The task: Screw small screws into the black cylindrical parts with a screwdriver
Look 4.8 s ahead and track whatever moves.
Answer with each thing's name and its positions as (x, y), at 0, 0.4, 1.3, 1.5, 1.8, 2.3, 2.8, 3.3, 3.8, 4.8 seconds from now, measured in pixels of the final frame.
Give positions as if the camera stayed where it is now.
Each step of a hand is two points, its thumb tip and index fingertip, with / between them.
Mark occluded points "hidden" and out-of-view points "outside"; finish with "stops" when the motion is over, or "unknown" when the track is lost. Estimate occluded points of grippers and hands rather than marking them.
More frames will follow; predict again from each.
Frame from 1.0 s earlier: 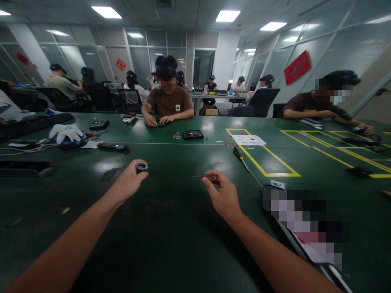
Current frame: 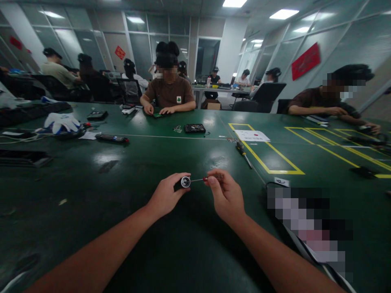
right hand: (210, 177)/(207, 174) (210, 176)/(207, 173) (208, 179)/(200, 186) (211, 177)/(205, 177) (209, 176)/(205, 173) (209, 175)/(206, 174) (209, 175)/(204, 176) (213, 171)/(208, 170) (216, 166)/(212, 171) (212, 171)/(206, 174)

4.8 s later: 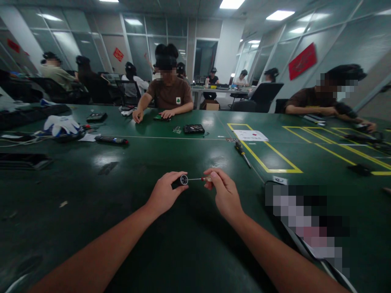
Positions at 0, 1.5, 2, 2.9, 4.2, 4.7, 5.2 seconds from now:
right hand: (211, 171)/(205, 174) (210, 170)/(207, 170) (211, 168)/(207, 170) (210, 169)/(206, 170) (213, 167)/(209, 170) (212, 168)/(209, 169) (216, 165)/(213, 169)

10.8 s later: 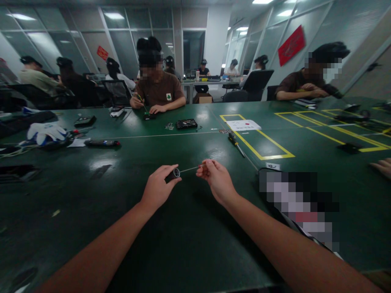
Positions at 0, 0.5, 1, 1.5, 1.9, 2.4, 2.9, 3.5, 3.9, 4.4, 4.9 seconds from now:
right hand: (206, 158)/(203, 163) (202, 162)/(199, 163) (203, 161)/(201, 164) (210, 160)/(206, 164) (203, 160)/(200, 164) (202, 162)/(199, 165) (207, 158)/(204, 164) (204, 161)/(200, 164) (200, 165)/(197, 167) stops

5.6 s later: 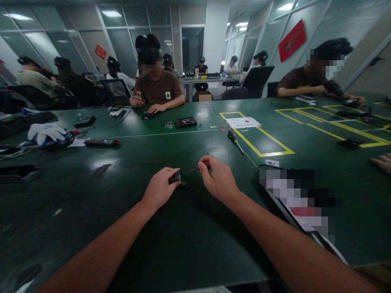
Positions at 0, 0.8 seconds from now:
black cylindrical part with silver rim: (175, 177) (183, 185)
left hand: (179, 181)/(181, 169) (185, 190)/(188, 181)

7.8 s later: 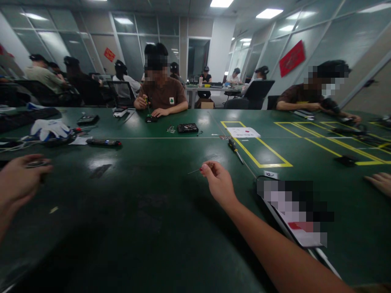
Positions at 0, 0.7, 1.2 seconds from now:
small red-handled screwdriver: (200, 170) (203, 183) (196, 174)
black cylindrical part with silver rim: (38, 165) (181, 185) (176, 179)
left hand: (67, 163)/(65, 155) (181, 188)/(187, 179) (179, 183)/(182, 172)
right hand: (203, 164)/(202, 167) (203, 166)/(203, 175) (202, 168)/(200, 169)

